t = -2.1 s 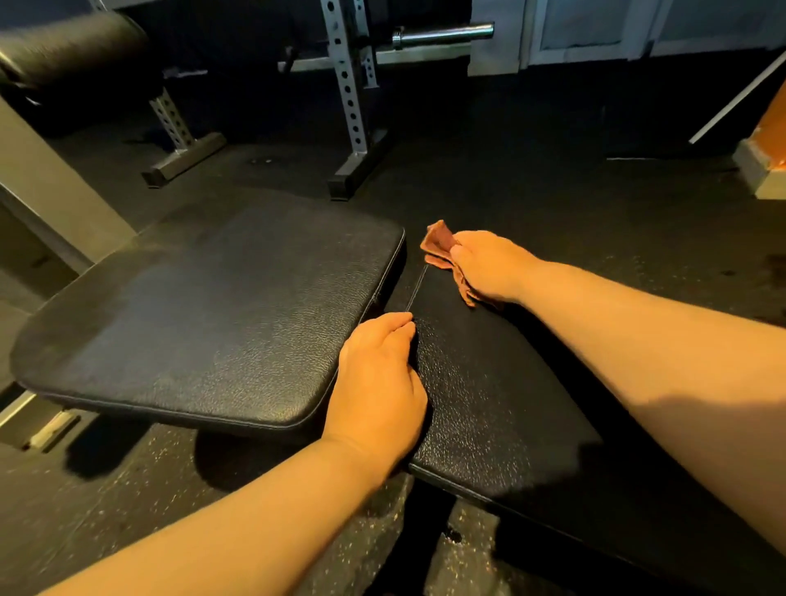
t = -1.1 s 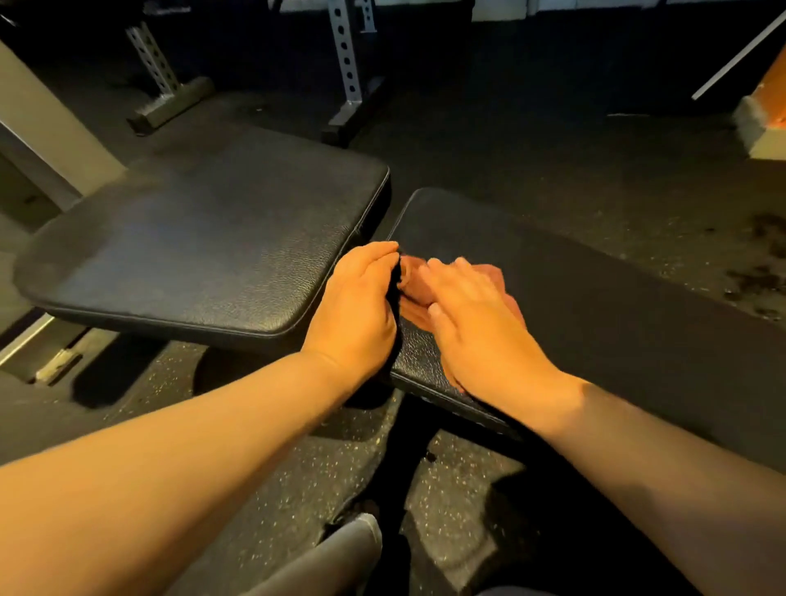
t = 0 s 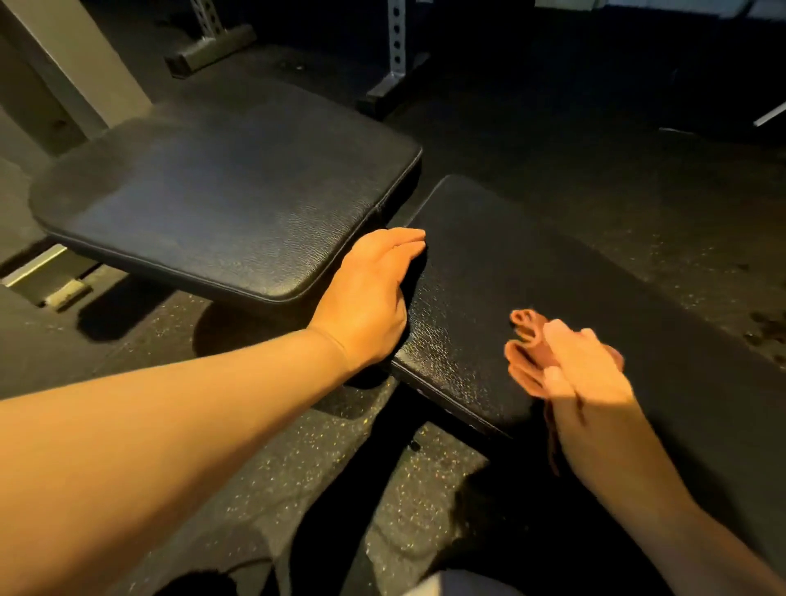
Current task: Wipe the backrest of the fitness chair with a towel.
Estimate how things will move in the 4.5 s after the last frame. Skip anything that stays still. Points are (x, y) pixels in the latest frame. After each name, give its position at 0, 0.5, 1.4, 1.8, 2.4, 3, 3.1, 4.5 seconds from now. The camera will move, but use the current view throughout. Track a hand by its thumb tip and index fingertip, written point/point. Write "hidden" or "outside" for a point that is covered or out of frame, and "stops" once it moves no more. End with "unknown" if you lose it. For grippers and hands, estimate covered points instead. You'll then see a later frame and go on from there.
reddish-brown towel: (534, 354) (459, 257) (415, 285) (409, 285) (475, 369) (561, 452) (663, 515) (530, 453)
left hand: (387, 277)/(411, 243) (360, 280)/(368, 216) (349, 266)/(361, 212) (346, 294)/(384, 265) (466, 357)/(479, 330) (480, 429)/(507, 386) (482, 428)/(506, 386) (465, 460)/(484, 391)
right hand: (555, 363)/(524, 334) (471, 254)/(459, 249) (419, 291)/(407, 253) (418, 295)/(403, 283) (471, 410)/(487, 358) (587, 492)/(593, 436) (670, 553)/(688, 489) (565, 473)/(559, 429)

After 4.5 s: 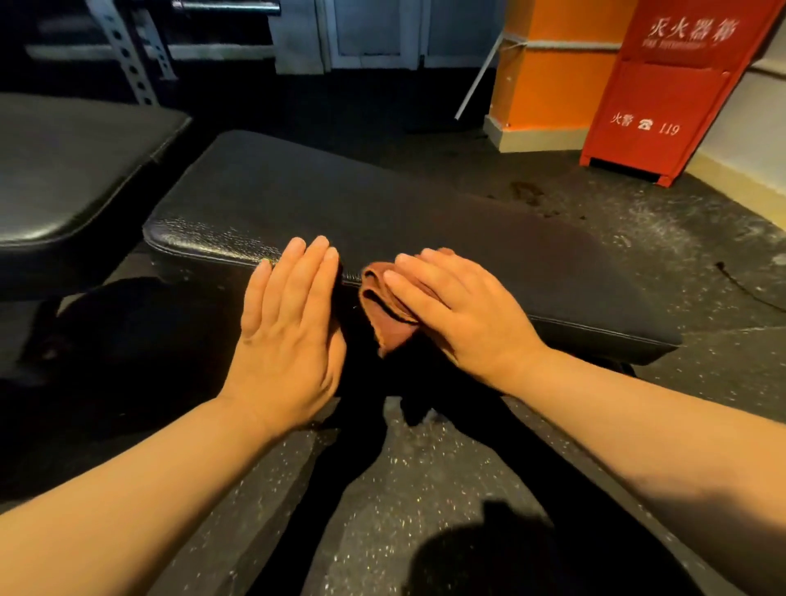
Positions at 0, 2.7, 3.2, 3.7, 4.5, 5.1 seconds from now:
reddish-brown towel: (393, 305) hidden hidden (196, 258) (335, 260) (148, 257)
right hand: (425, 306)/(401, 267) (342, 288)/(333, 226) (362, 289)/(352, 229) (360, 286)/(353, 228) (384, 282)/(381, 235) (380, 286)/(375, 240)

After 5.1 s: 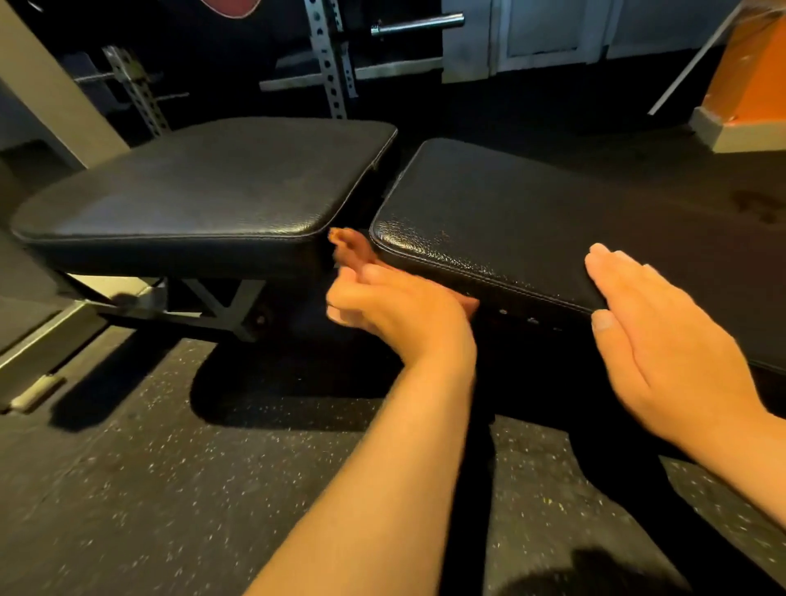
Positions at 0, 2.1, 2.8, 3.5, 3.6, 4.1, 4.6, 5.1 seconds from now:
reddish-brown towel: (362, 254) (505, 270) (573, 254) (491, 249) (543, 289) (595, 334) (580, 323) (574, 310)
left hand: (362, 273)/(374, 266) (532, 309)/(520, 278) (563, 286)/(580, 244) (501, 257)/(510, 226) (586, 277)/(590, 237) (494, 221)/(501, 202) (470, 259)/(467, 223) (478, 257)/(474, 225)
right hand: (596, 312)/(590, 257) (636, 324)/(630, 268) (639, 325)/(632, 270) (645, 320)/(642, 252) (621, 334)/(628, 250) (622, 360)/(608, 280) (589, 339)/(592, 265) (571, 336)/(578, 262)

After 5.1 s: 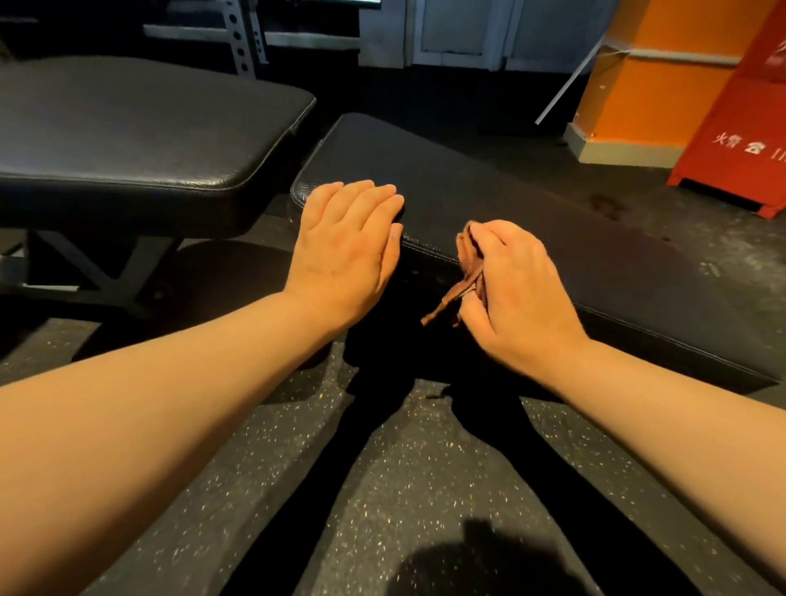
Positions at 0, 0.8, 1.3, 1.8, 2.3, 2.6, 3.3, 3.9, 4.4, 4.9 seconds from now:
reddish-brown towel: (470, 270) (437, 293) (514, 321) (586, 349) (631, 368) (603, 371) (704, 397) (689, 358) (678, 331) (695, 343)
left hand: (393, 221)/(390, 193) (390, 219)/(387, 196) (467, 255)/(458, 224) (508, 271)/(496, 240) (549, 291)/(537, 260) (584, 306)/(568, 277) (606, 310)/(587, 281) (607, 313)/(591, 285) stops
right hand: (468, 292)/(474, 231) (445, 255)/(442, 233) (522, 277)/(514, 262) (599, 309)/(595, 287) (654, 315)/(635, 302) (620, 300)/(604, 292) (730, 330)/(717, 348) (719, 311)/(698, 308) (706, 313)/(698, 329) (733, 329)/(713, 332)

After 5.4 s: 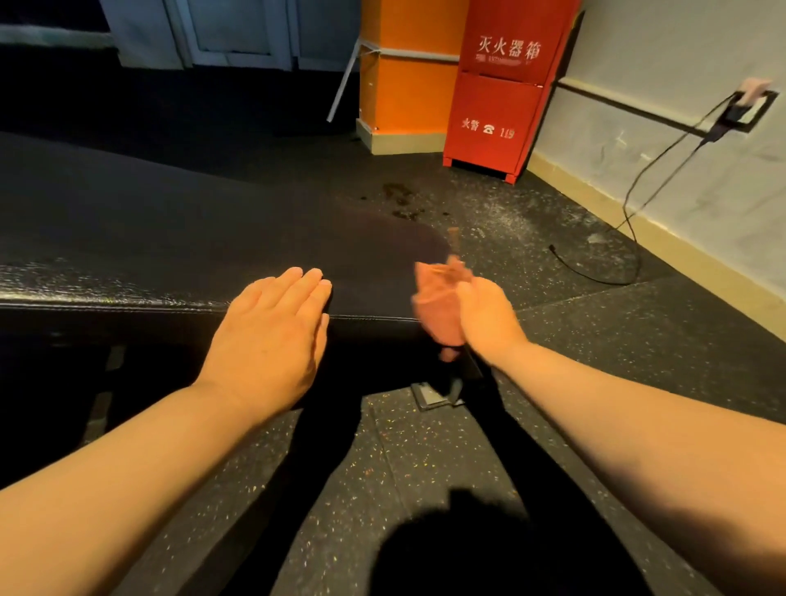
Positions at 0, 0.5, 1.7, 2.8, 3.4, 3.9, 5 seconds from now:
reddish-brown towel: (440, 302) (399, 294) outside hidden outside outside outside
left hand: (319, 319)/(315, 288) (276, 325)/(279, 287) outside outside outside outside outside
right hand: (468, 287)/(454, 296) (415, 276)/(398, 282) outside outside outside outside outside

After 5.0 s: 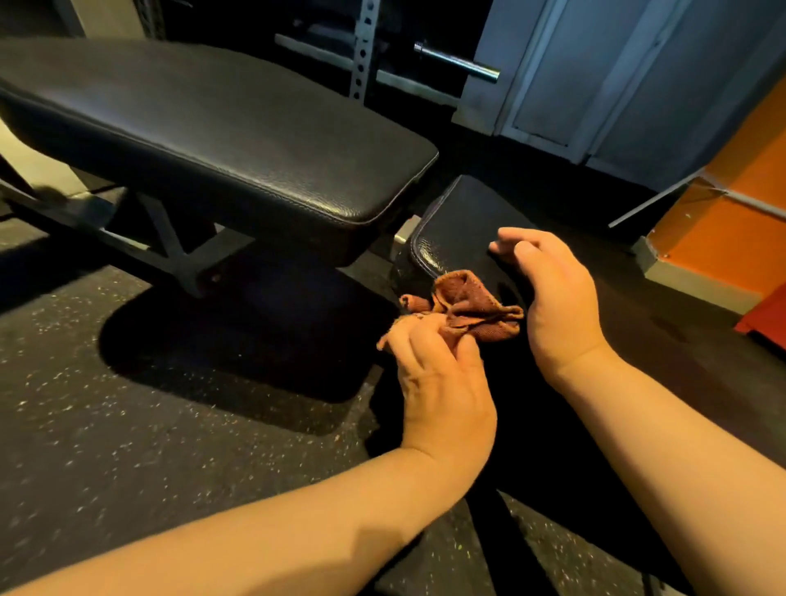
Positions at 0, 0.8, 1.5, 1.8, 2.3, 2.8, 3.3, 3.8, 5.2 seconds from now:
reddish-brown towel: (467, 310) (394, 264) (446, 288) (526, 341) (535, 348) (585, 379) (602, 422) (616, 424) (442, 255)
left hand: (462, 335)/(442, 318) (380, 276)/(383, 263) (446, 316)/(444, 301) (534, 378)/(532, 354) (537, 400)/(553, 371) (573, 418)/(601, 401) (585, 439)/(602, 431) (597, 445)/(616, 438) (431, 294)/(427, 269)
right hand: (522, 245)/(497, 234) (523, 246)/(504, 233) (524, 244)/(503, 233) (560, 289)/(534, 272) (588, 283)/(555, 276) (637, 329)/(589, 318) (659, 319)/(599, 308) (661, 319)/(606, 312) (678, 391)/(661, 373)

